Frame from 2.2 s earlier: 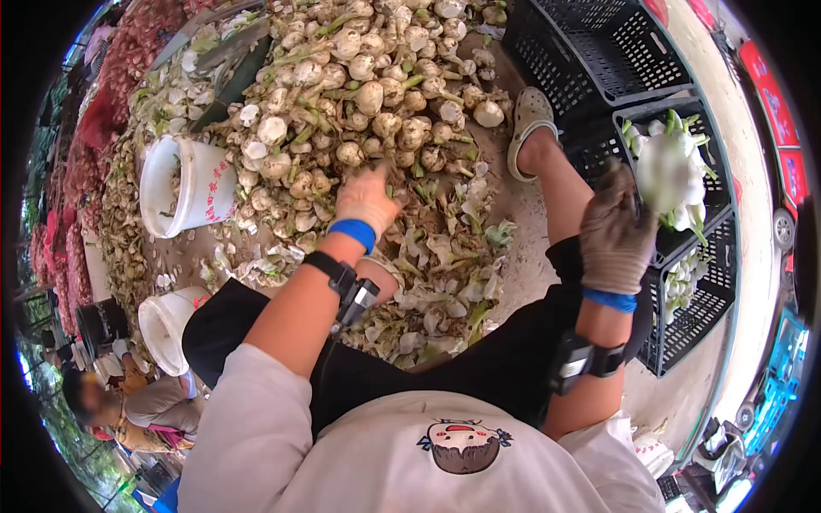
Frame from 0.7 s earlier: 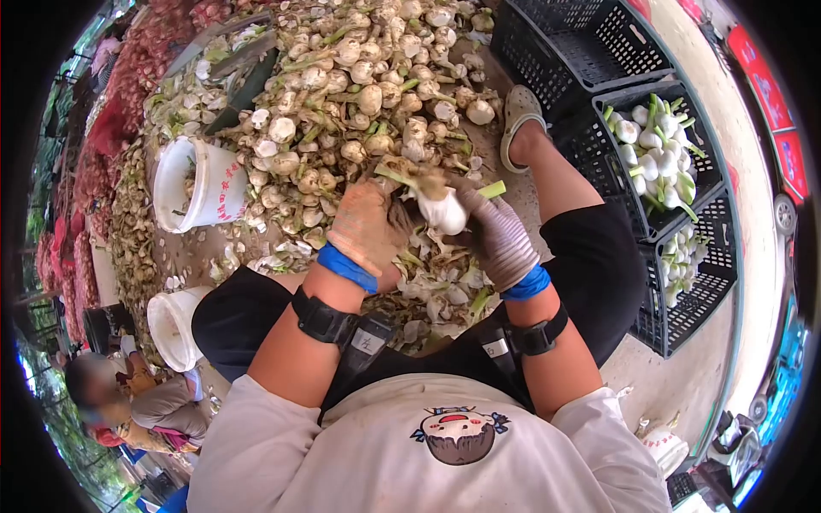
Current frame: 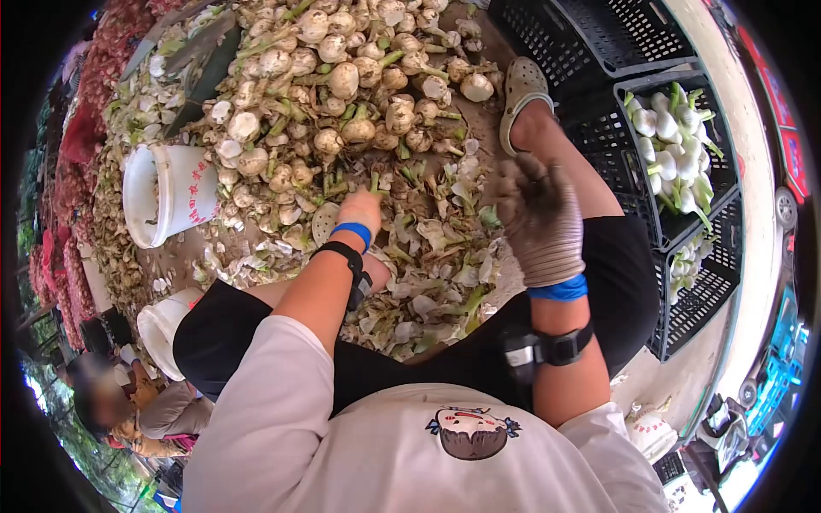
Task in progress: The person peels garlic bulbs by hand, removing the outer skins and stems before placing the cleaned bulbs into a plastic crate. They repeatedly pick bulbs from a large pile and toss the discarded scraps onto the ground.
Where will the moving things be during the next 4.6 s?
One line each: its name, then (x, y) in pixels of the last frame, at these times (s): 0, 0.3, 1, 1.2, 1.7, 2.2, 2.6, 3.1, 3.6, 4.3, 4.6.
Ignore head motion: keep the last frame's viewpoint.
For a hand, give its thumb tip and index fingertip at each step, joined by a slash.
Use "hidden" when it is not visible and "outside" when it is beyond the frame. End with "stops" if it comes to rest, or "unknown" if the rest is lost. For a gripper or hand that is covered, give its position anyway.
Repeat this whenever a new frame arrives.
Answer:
garlic bulb with green stem: hidden hidden (434, 214) (430, 232) (437, 252) (451, 287) (463, 268) (454, 265) (470, 264) (738, 331) hidden
left hand: (376, 215)/(379, 193) (395, 215)/(390, 189) (422, 233)/(413, 197) (421, 231)/(412, 203) (419, 263)/(406, 228) (446, 301)/(452, 277) (372, 222)/(366, 199) (415, 296)/(425, 269) (432, 282)/(425, 262) (316, 202)/(303, 166) (301, 193)/(304, 164)
right hand: (553, 165)/(517, 160) (458, 200)/(462, 180) (425, 235)/(443, 193) (421, 253)/(433, 203) (431, 271)/(440, 220) (468, 228)/(459, 205) (508, 208)/(448, 226) (460, 231)/(447, 230) (498, 202)/(475, 211) (663, 216)/(640, 184) (500, 183)/(472, 186)

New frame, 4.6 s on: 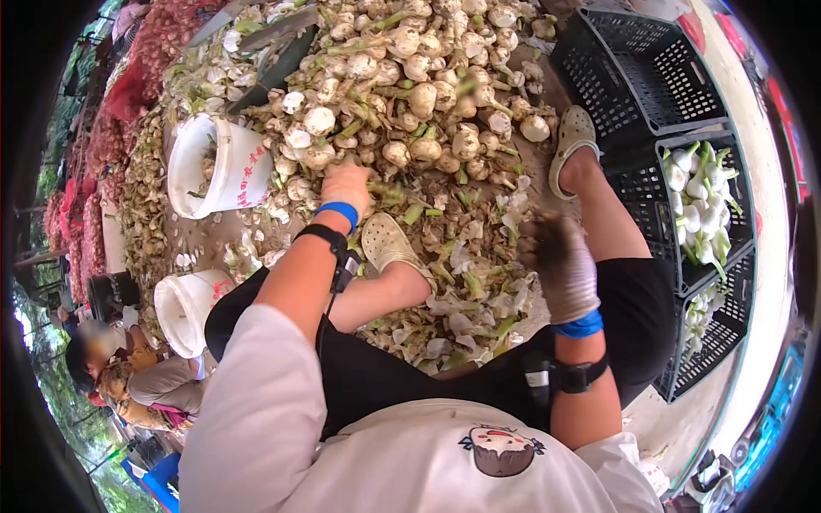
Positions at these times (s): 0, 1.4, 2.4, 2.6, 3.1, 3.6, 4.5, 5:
garlic bulb with green stem: hidden (498, 283) (565, 230) (718, 169) hidden hidden hidden hidden
garlic bulb with green stem: hidden hidden hidden hidden (445, 221) (494, 275) (497, 270) (520, 244)
left hand: (366, 196)/(372, 170) (448, 262)/(461, 241) (467, 270)/(465, 243) (380, 194)/(374, 169) (437, 224)/(441, 210) (472, 270)/(465, 247) (453, 254)/(456, 236) (479, 317)/(490, 274)
right hand: (564, 216)/(537, 215) (516, 256)/(491, 264) (608, 222)/(581, 200) (650, 207)/(622, 187) (453, 248)/(476, 206) (491, 284)/(494, 230) (528, 234)/(488, 253) (541, 238)/(518, 221)

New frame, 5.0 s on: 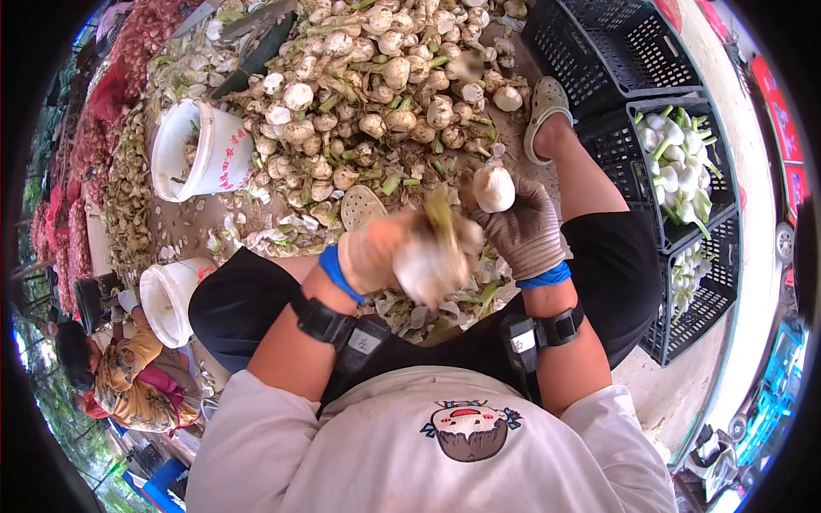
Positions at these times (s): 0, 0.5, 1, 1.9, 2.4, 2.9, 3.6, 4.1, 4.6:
garlic bulb with green stem: (493, 189) (492, 198) (614, 131) hidden hidden hidden hidden hidden hidden
garlic bulb with green stem: hidden hidden hidden (448, 191) (461, 199) (470, 219) (484, 212) hidden hidden
left hand: (456, 259)/(465, 217) (456, 222)/(453, 199) (394, 187)/(394, 164) (429, 177)/(424, 184) (436, 215)/(429, 190) (446, 241)/(451, 211) (432, 255)/(445, 235) (316, 106)/(283, 85) (429, 182)/(434, 162)
right hand: (513, 181)/(489, 166) (524, 182)/(495, 157) (601, 151)/(590, 128) (432, 210)/(454, 163) (475, 204)/(455, 177) (504, 182)/(482, 173) (500, 179)/(480, 178) (604, 151)/(574, 139) (435, 190)/(451, 160)

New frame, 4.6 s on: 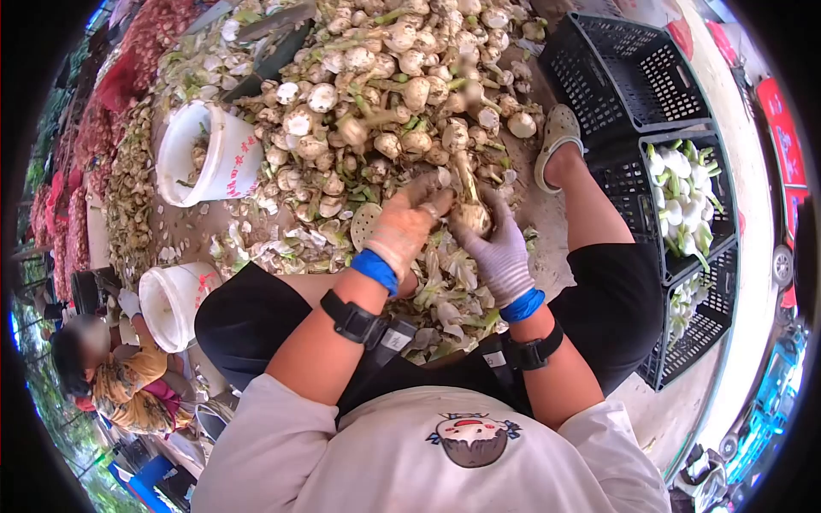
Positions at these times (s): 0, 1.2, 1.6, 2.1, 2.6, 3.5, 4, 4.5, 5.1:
garlic bulb with green stem: (471, 217) (479, 246) (472, 233) (498, 223) (460, 239) (641, 105) stops
garlic bulb with green stem: hidden hidden hidden hidden hidden (452, 226) (471, 216) (488, 231) (500, 228)
left hand: (448, 213)/(454, 194) (468, 277)/(484, 264) (428, 232)/(433, 206) (475, 313)/(463, 264) (455, 253)/(460, 232) (434, 241)/(431, 200) (446, 243)/(437, 223) (431, 227)/(441, 215) (456, 291)/(466, 271)
right hand: (456, 225)/(472, 193) (512, 231)/(492, 218) (503, 222)/(463, 237) (521, 207)/(494, 206) (511, 209)/(518, 191) (445, 253)/(459, 207) (470, 256)/(475, 216) (525, 209)/(485, 215) (518, 216)/(490, 210)

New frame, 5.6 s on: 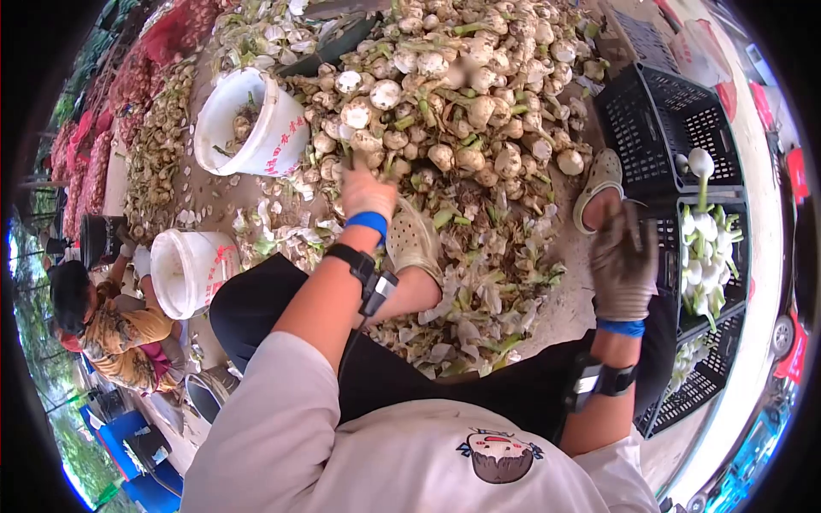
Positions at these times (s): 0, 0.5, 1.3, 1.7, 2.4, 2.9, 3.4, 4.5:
garlic bulb with green stem: (700, 163) (675, 130) (675, 130) (675, 130) (675, 130) (675, 130) hidden hidden
garlic bulb with green stem: hidden (434, 165) (540, 279) (534, 293) (553, 249) hidden hidden hidden
left hand: (400, 176)/(369, 161) (406, 182)/(413, 158) (504, 270)/(504, 249) (504, 294)/(510, 273) (480, 312)/(477, 272) (462, 285)/(467, 265) (364, 119)/(350, 97) (519, 311)/(520, 289)
right hand: (649, 226)/(627, 206) (514, 224)/(519, 200) (552, 297)/(540, 251) (576, 257)/(548, 250) (603, 225)/(567, 217) (587, 142)/(567, 133) (554, 182)/(557, 163) (524, 335)/(545, 274)

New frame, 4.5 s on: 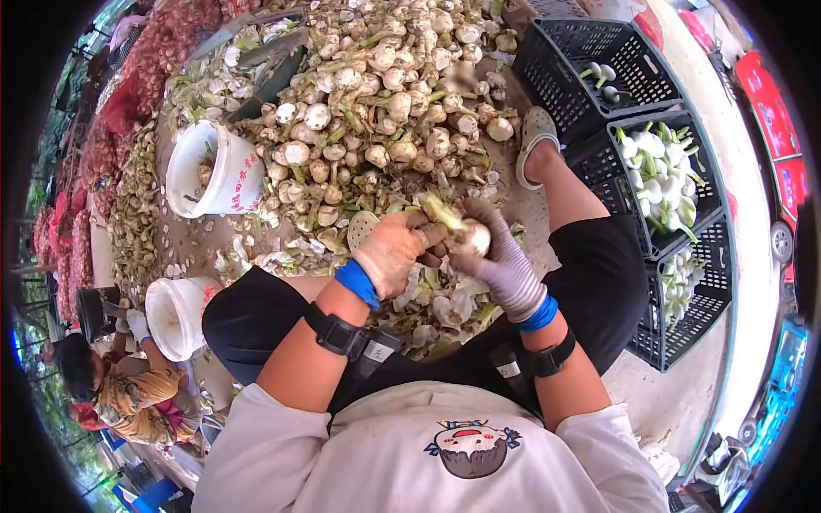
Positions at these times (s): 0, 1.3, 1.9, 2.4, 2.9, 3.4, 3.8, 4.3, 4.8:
garlic bulb with green stem: (470, 239) (473, 236) (567, 116) hidden hidden hidden hidden hidden hidden
garlic bulb with green stem: hidden hidden hidden (304, 131) (400, 215) (426, 222) (423, 205) (445, 219) (460, 206)
left hand: (450, 250)/(449, 232) (416, 228)/(420, 212) (402, 238)/(410, 219) (300, 131)/(302, 120) (397, 196)/(381, 179) (417, 212)/(405, 203) (396, 206)/(394, 195) (408, 235)/(404, 210) (425, 289)/(448, 257)
right hand: (453, 264)/(462, 209) (487, 206)/(464, 217) (586, 126)/(559, 112) (437, 152)/(431, 153) (389, 238)/(404, 185) (423, 242)/(430, 194) (438, 204)/(418, 193) (462, 182)/(442, 187) (469, 177)/(443, 182)

